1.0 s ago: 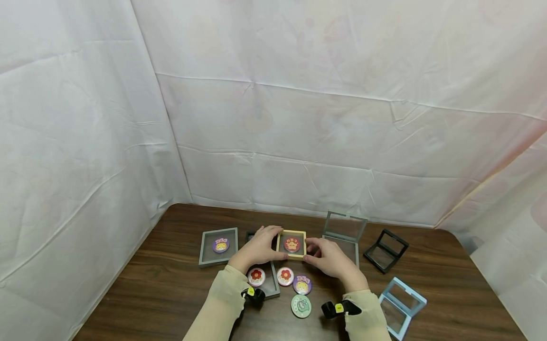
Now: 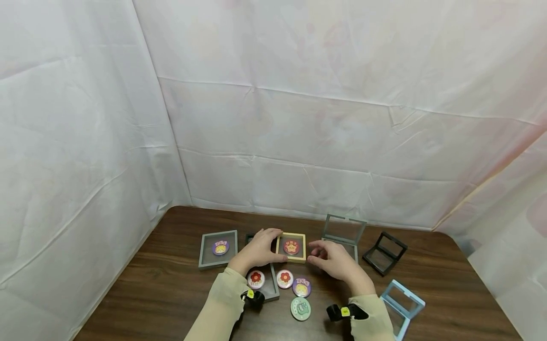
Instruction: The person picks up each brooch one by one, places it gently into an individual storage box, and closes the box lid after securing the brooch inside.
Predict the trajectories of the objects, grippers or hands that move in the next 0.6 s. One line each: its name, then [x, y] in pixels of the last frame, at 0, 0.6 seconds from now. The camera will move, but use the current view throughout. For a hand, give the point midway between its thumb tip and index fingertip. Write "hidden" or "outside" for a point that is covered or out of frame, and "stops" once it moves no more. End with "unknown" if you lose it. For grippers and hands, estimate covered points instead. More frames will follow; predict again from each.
right hand: [308, 254] [324, 252]

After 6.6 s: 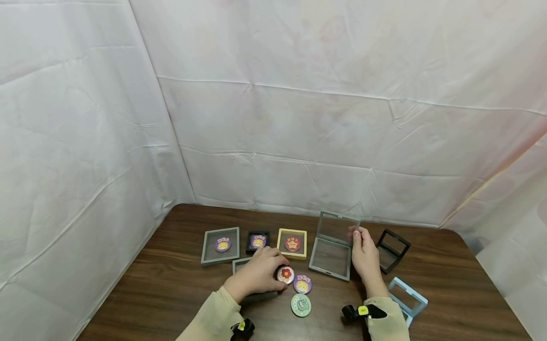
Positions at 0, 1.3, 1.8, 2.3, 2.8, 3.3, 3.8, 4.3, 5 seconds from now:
white brooch with red flower: [285, 275] [286, 274] [286, 273] [287, 266] [297, 255] [310, 250] [321, 251] [328, 254] [330, 256]
left hand: [287, 279] [287, 280] [288, 278] [289, 271] [300, 260] [312, 254] [322, 255] [330, 256] [332, 258]

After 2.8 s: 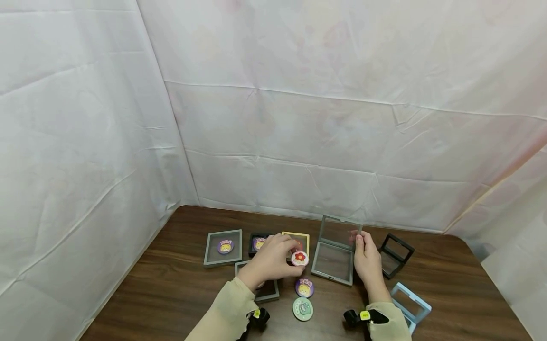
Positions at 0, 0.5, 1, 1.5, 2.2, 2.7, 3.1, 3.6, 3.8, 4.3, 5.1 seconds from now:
gray hinged display box: [336, 250] [336, 250] [336, 250] [336, 250] [336, 250] [337, 250] [336, 252] [336, 253] [335, 255] [334, 260] [334, 265]
white brooch with red flower: [299, 258] [313, 253] [323, 255] [330, 257] [333, 259] [333, 259] [333, 260] [333, 260] [333, 260] [333, 260] [333, 264]
left hand: [302, 263] [314, 258] [325, 258] [332, 260] [334, 262] [335, 263] [334, 263] [330, 264] [324, 259] [321, 245] [318, 263]
right hand: [356, 235] [356, 235] [357, 235] [356, 235] [356, 235] [358, 232] [361, 227] [357, 233] [356, 237] [354, 250] [348, 264]

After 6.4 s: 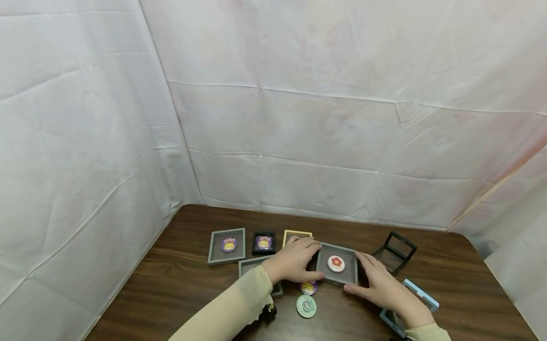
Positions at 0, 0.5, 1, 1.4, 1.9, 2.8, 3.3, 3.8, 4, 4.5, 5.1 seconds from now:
gray hinged display box: [338, 263] [338, 264] [337, 264] [337, 264] [337, 264] [337, 265] [337, 264] [337, 262] [337, 259] [333, 246] [332, 237]
white brooch with red flower: [336, 263] [337, 264] [336, 264] [336, 263] [336, 264] [336, 264] [336, 264] [336, 262] [336, 258] [332, 246] [332, 236]
left hand: [323, 263] [323, 263] [323, 262] [323, 263] [323, 263] [323, 263] [322, 263] [317, 264] [310, 262] [300, 266] [299, 273]
right hand: [349, 272] [353, 269] [354, 271] [354, 272] [354, 272] [352, 273] [349, 275] [349, 272] [350, 268] [345, 256] [344, 246]

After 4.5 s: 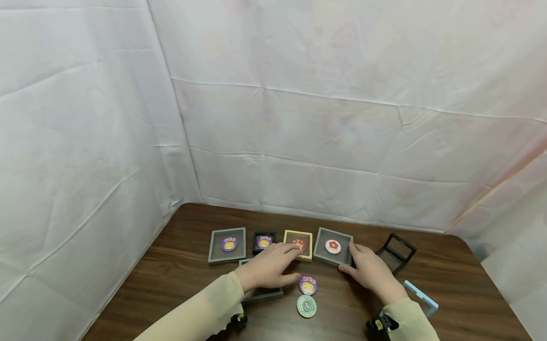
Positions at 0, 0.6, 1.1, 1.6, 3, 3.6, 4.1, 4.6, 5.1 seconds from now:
white brooch with red flower: [332, 246] [332, 236] stops
light blue hinged display box: [412, 307] [412, 307] [412, 307] [412, 307] [411, 313] [401, 310] [384, 297] [366, 284] [348, 274]
left hand: [301, 266] [300, 273] [305, 279] [309, 283] stops
right hand: [345, 257] [344, 247] [346, 247] [356, 252] [422, 313] [411, 310] [393, 298] [376, 285] [357, 272]

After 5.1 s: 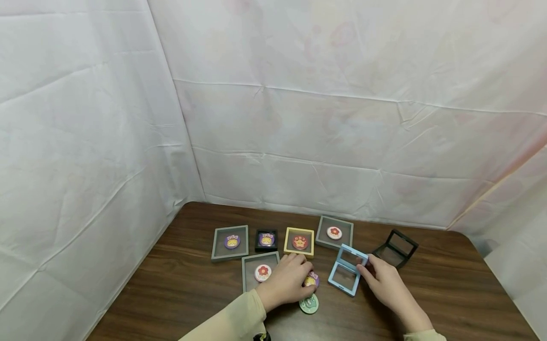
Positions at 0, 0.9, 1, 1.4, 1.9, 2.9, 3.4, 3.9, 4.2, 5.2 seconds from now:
light blue hinged display box: [348, 269] [343, 263] [342, 264] [341, 263] [340, 263] [331, 266] stops
purple brooch with yellow paw: [310, 281] [309, 279] [310, 278] [310, 279] [310, 279] [325, 274] stops
left hand: [313, 282] [311, 281] [311, 281] [312, 283] [311, 283] [325, 278] [327, 280] [327, 280] [327, 280] [319, 278]
right hand: [358, 268] [349, 260] [349, 259] [348, 260] [347, 260] [339, 264] [338, 265] [337, 265] [337, 265] [341, 258]

